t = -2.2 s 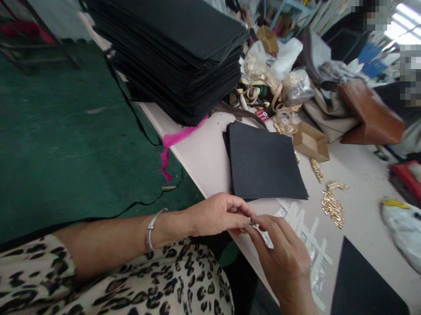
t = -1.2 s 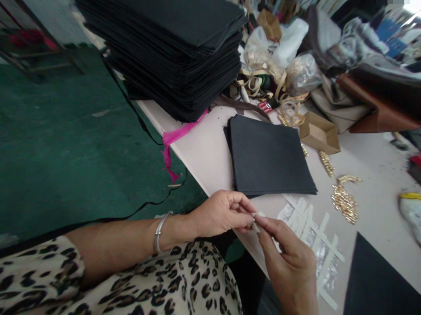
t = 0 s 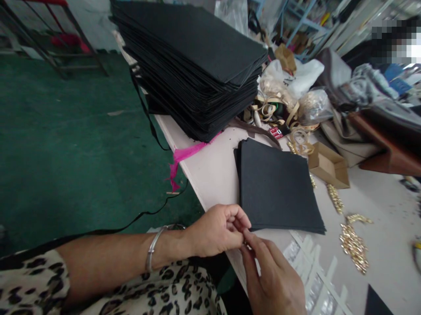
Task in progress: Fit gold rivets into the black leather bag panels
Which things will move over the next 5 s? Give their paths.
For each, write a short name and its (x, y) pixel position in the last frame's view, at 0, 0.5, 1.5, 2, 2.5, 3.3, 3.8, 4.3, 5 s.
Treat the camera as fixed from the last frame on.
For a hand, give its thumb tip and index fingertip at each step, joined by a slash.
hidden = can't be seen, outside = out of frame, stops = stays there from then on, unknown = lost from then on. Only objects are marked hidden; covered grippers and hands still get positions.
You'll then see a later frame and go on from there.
black leather panel: (278, 187) (278, 187) (278, 187) (280, 184) (269, 220) (265, 223) (265, 233) (292, 293) (285, 277)
gold rivet post: (249, 242) (245, 222) (280, 191) (279, 206) (278, 221) (261, 231) hidden hidden hidden
left hand: (240, 244)/(248, 231) (245, 227)/(245, 217) (242, 189)/(240, 183) (259, 184)/(253, 171) (251, 221)/(249, 216) (259, 229)/(242, 235) (278, 258)/(285, 251) (262, 303)/(301, 299) outside/(295, 307)
right hand: (245, 249)/(242, 234) (247, 234)/(244, 233) (281, 189)/(280, 190) (274, 202)/(275, 195) (278, 224)/(277, 216) (262, 233)/(261, 230) (278, 247)/(285, 250) unknown

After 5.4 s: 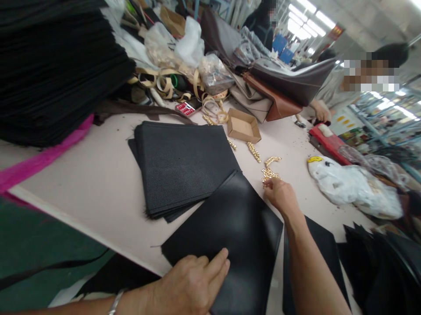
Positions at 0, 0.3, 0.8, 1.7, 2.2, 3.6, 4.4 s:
black leather panel: (229, 238) (235, 246) (234, 238) (233, 236) (232, 234) (229, 239) (329, 310)
gold rivet: hidden (266, 199) (237, 250) (242, 258) (244, 259) (229, 248) (332, 299)
left hand: (208, 314)/(230, 265) (213, 313)/(229, 268) (216, 311)/(222, 276) (217, 299)/(223, 276) (216, 293)/(223, 278) (207, 284)/(224, 281) (213, 261)/(231, 240)
right hand: (270, 187)/(266, 183) (262, 206)/(263, 200) (234, 258)/(233, 255) (234, 255)/(231, 259) (235, 257)/(229, 262) (266, 256)/(271, 239) (336, 308)/(333, 287)

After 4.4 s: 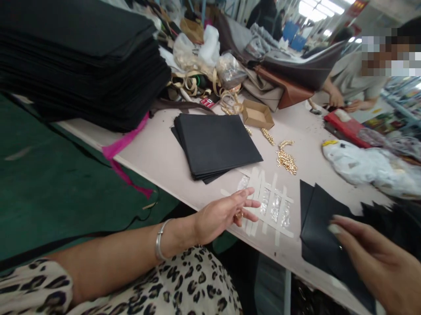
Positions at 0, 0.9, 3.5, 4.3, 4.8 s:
black leather panel: (218, 143) (218, 143) (250, 211) (247, 207) (252, 208)
left hand: (245, 191)/(254, 192) (180, 146)/(196, 153) (231, 234)/(249, 215) (240, 248)/(251, 217) (236, 242)/(249, 220)
right hand: (337, 234)/(336, 224) (212, 163)/(211, 160) (284, 198)/(280, 192) (281, 163)/(279, 162) (285, 165)/(284, 167)

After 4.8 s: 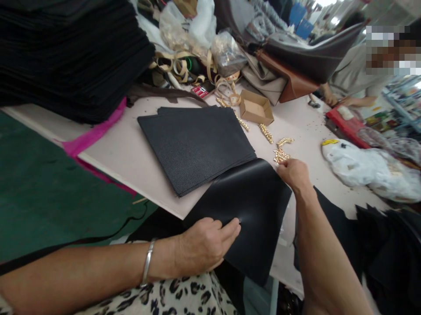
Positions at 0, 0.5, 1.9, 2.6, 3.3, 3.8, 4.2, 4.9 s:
black leather panel: (245, 214) (245, 207) (242, 201) (244, 202) (244, 214) (320, 239) (327, 239) (326, 231)
gold rivet: hidden (239, 224) (237, 220) (237, 219) (244, 222) (323, 247) (332, 250) (332, 256)
left hand: (225, 254)/(240, 229) (227, 252)/(239, 232) (228, 241)/(236, 232) (230, 242)/(237, 233) (223, 243)/(244, 237) (273, 248)/(271, 223) (313, 236)/(300, 216) (276, 186)/(286, 200)
right hand: (283, 166)/(282, 168) (246, 226)/(241, 225) (241, 219)/(242, 228) (241, 219)/(244, 223) (278, 222)/(285, 211) (361, 251)/(370, 243) (357, 243)/(362, 245) (288, 236)/(285, 221)

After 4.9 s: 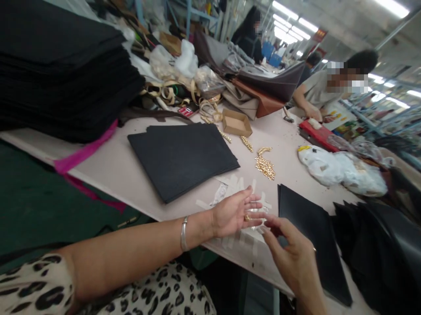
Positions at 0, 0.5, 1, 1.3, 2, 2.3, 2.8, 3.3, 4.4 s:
black leather panel: (183, 160) (183, 160) (183, 160) (183, 160) (183, 160) (183, 160) (180, 164) (177, 166) (223, 205)
left hand: (251, 187)/(263, 199) (226, 204)/(229, 202) (208, 208)/(220, 202) (204, 211)/(218, 202) (173, 216)/(192, 201) (132, 182)/(147, 177) (140, 164)/(144, 172) (147, 160)/(140, 174) (201, 235)/(226, 214)
right hand: (266, 231)/(263, 218) (229, 211)/(225, 207) (211, 208)/(202, 204) (211, 208)/(201, 204) (183, 214)/(174, 212) (184, 163)/(188, 162) (179, 162)/(182, 161) (161, 163)/(168, 164) (249, 198)/(247, 190)

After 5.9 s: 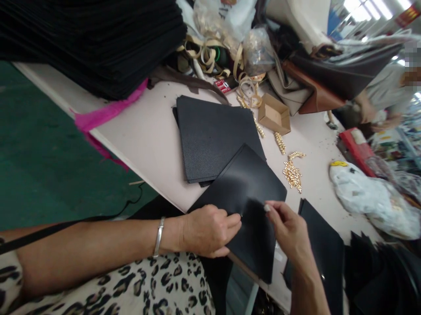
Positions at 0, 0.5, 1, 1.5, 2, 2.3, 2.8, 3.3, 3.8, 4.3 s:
black leather panel: (242, 206) (243, 201) stops
gold rivet: (266, 205) (242, 218) stops
left hand: (227, 255)/(241, 227) (229, 253)/(235, 229) (230, 253)/(234, 230) (231, 252)/(233, 230) (232, 246)/(235, 230) (232, 242)/(236, 230) (232, 243)/(232, 231) (232, 242)/(234, 232) (230, 240)/(235, 231) (228, 248)/(234, 230)
right hand: (269, 206)/(266, 205) (246, 219)/(242, 220) (245, 218)/(243, 222) (244, 218)/(243, 221) (243, 214)/(242, 219) (244, 215)/(242, 218) (246, 221)/(243, 221) (245, 217)/(244, 221) (245, 215)/(246, 220) (247, 215)/(243, 217)

